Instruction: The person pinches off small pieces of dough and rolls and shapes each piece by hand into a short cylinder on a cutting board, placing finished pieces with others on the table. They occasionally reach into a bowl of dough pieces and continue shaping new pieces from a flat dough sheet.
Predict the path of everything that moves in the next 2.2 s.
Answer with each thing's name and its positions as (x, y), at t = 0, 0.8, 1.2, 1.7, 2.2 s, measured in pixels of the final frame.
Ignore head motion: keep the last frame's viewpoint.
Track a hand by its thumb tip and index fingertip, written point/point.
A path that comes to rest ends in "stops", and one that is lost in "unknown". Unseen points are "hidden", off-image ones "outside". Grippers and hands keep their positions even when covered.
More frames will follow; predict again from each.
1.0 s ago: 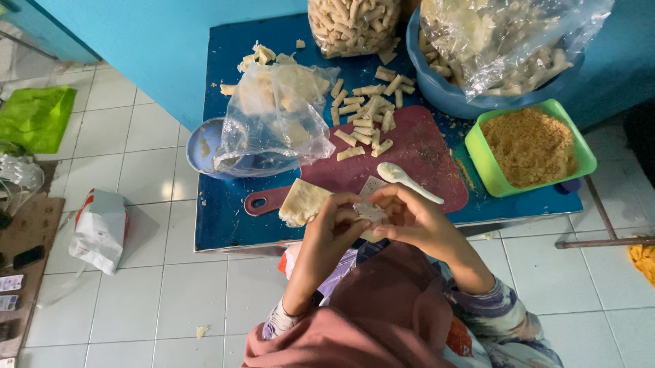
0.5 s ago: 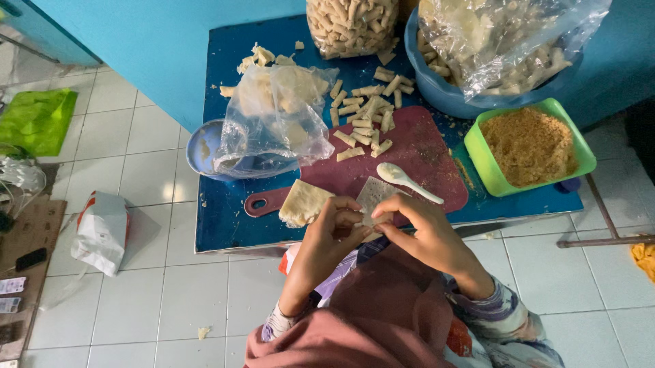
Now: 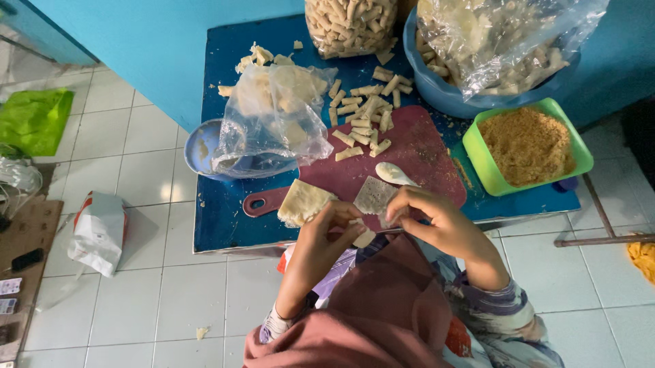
small pale dough piece: (363, 237) (386, 238) (413, 224) (515, 92) hidden
thin translucent dough strip: (357, 223) (371, 226) (378, 223) (364, 208) (374, 182)
left hand: (361, 229)/(356, 214) (379, 228)/(365, 220) (399, 243)/(381, 215) (376, 225)/(366, 200) (374, 195)/(379, 183)
right hand: (401, 227)/(390, 220) (399, 241)/(395, 228) (425, 226)/(421, 222) (523, 75)/(514, 55) (387, 191)/(366, 159)

